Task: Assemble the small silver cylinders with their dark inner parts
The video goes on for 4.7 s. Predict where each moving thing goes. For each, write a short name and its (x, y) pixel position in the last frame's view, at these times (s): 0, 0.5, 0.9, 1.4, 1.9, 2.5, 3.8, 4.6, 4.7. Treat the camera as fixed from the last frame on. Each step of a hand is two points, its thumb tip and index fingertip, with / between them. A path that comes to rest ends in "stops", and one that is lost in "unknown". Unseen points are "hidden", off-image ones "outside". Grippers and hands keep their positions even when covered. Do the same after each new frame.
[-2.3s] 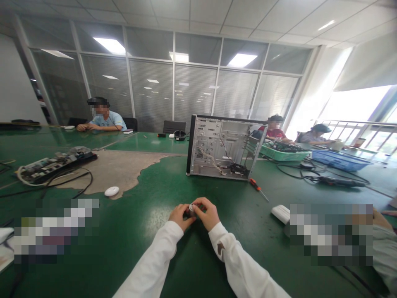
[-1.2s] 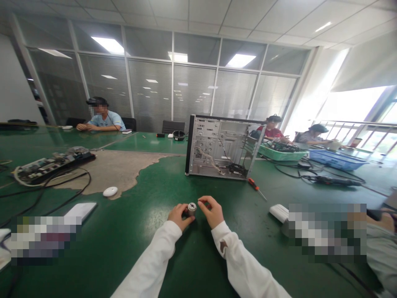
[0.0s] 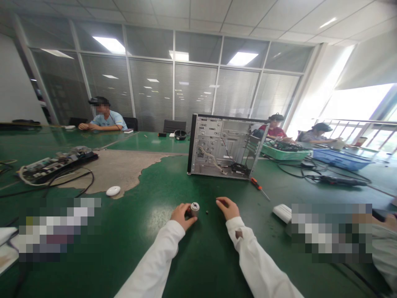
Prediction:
small silver cylinder: (195, 209) (195, 209) (194, 209) (195, 209) (208, 231) hidden hidden hidden hidden
left hand: (195, 220)/(193, 209) (195, 219)/(193, 210) (195, 219)/(193, 209) (194, 220)/(192, 210) (186, 219)/(195, 211) (188, 217)/(194, 211) stops
right hand: (218, 203)/(219, 201) (229, 198)/(230, 197) (228, 198)/(229, 197) (214, 204)/(215, 196) (210, 237)/(203, 222) unknown

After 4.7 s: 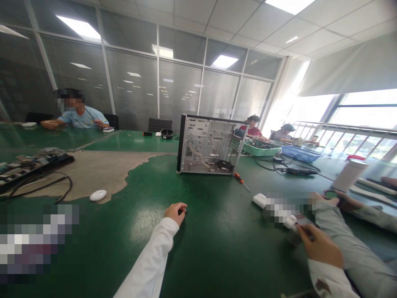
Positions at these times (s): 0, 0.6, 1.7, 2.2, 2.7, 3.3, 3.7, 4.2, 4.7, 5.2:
small silver cylinder: (291, 234) (268, 219) (186, 206) (185, 207) (185, 207) (185, 207) (186, 207) (186, 206) (192, 214) (274, 222)
small dark inner part: hidden hidden hidden hidden (190, 197) (198, 205) stops
left hand: (182, 213)/(187, 207) (182, 213)/(187, 207) (187, 214)/(186, 207) (188, 216)/(185, 206) (187, 216)/(185, 206) (187, 216)/(184, 206) (187, 216)/(185, 206) (187, 216)/(185, 206) (192, 223)/(192, 212) (188, 216)/(190, 208)

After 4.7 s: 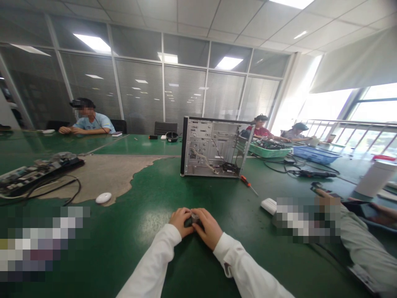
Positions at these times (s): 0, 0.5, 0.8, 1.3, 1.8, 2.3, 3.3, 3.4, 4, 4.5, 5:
small silver cylinder: (194, 219) (285, 231) (277, 220) (277, 220) (277, 220) (277, 220) hidden hidden hidden hidden hidden
small silver cylinder: hidden hidden hidden hidden hidden (299, 236) (235, 217) (218, 213) (188, 211) stops
left hand: (194, 229)/(195, 217) (190, 221)/(193, 212) (190, 220)/(192, 212) (189, 220)/(193, 212) (189, 219)/(192, 212) (189, 220)/(192, 212) (189, 220)/(193, 212) (190, 221)/(193, 212) (189, 220)/(190, 208) (190, 219)/(189, 203) (188, 212)/(183, 199)
right hand: (197, 226)/(191, 211) (279, 236)/(283, 222) (284, 229)/(291, 218) (201, 212)/(195, 212) (286, 223)/(283, 216) (307, 231)/(306, 226) (238, 224)/(236, 212) (222, 222)/(217, 209) (194, 220)/(191, 202) (194, 219)/(191, 204) (199, 212)/(198, 201)

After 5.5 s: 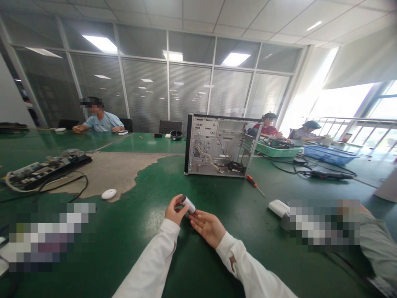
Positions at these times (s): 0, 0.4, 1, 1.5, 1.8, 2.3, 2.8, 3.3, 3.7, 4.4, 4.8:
small silver cylinder: (189, 205) (191, 207) (199, 212) (202, 206) (200, 208) (192, 210) (193, 211) (194, 215) (190, 209) stops
left hand: (187, 205)/(182, 196) (192, 210)/(188, 196) (194, 219)/(200, 206) (197, 216)/(197, 204) (198, 221)/(196, 209) (192, 219)/(193, 210) (193, 220)/(192, 210) (199, 224)/(197, 213) (193, 217)/(191, 205) (189, 218)/(187, 205) (188, 218)/(187, 205)
right hand: (199, 217)/(196, 211) (201, 208)/(190, 217) (204, 207)/(202, 204) (205, 209)/(210, 198) (200, 217)/(201, 203) (195, 218)/(192, 207) (195, 219)/(192, 206) (198, 214)/(195, 212) (205, 207)/(203, 206) (211, 216)/(209, 206) (211, 215)/(209, 206)

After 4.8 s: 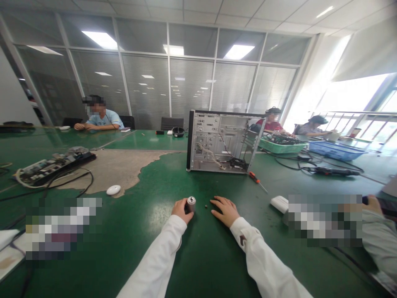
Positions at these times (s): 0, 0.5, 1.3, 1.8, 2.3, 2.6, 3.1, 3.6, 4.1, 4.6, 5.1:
small silver cylinder: (191, 204) (191, 204) (204, 217) (323, 249) hidden hidden hidden hidden hidden hidden hidden
small silver cylinder: hidden hidden hidden hidden hidden hidden hidden hidden (317, 231) (316, 233) (288, 227)
left hand: (190, 214)/(190, 201) (186, 212)/(190, 201) (184, 211)/(192, 209) stops
right hand: (213, 211)/(211, 201) (214, 209)/(212, 200) (204, 227)/(202, 210) (309, 243)/(325, 235) (218, 220)/(210, 207) (212, 211)/(205, 213) (311, 221)/(316, 220) (315, 224)/(319, 224) (311, 225)/(314, 224) (309, 226)/(315, 224) (281, 229)/(286, 222)

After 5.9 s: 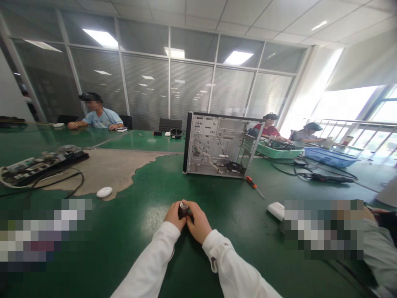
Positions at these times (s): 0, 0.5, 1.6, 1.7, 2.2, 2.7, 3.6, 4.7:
small silver cylinder: (184, 209) (186, 207) (189, 208) (190, 208) (194, 209) (195, 205) (194, 205) (184, 212)
left hand: (183, 218)/(185, 203) (186, 216)/(183, 202) (189, 212)/(188, 199) (190, 213)/(189, 199) (194, 216)/(191, 200) (193, 212)/(191, 201) (193, 214)/(191, 206) (185, 216)/(185, 207)
right hand: (191, 219)/(183, 203) (188, 215)/(189, 198) (196, 203)/(188, 211) (196, 202)/(187, 211) (198, 202)/(193, 202) (200, 204)/(197, 197) (196, 206)/(198, 197) (188, 216)/(183, 206)

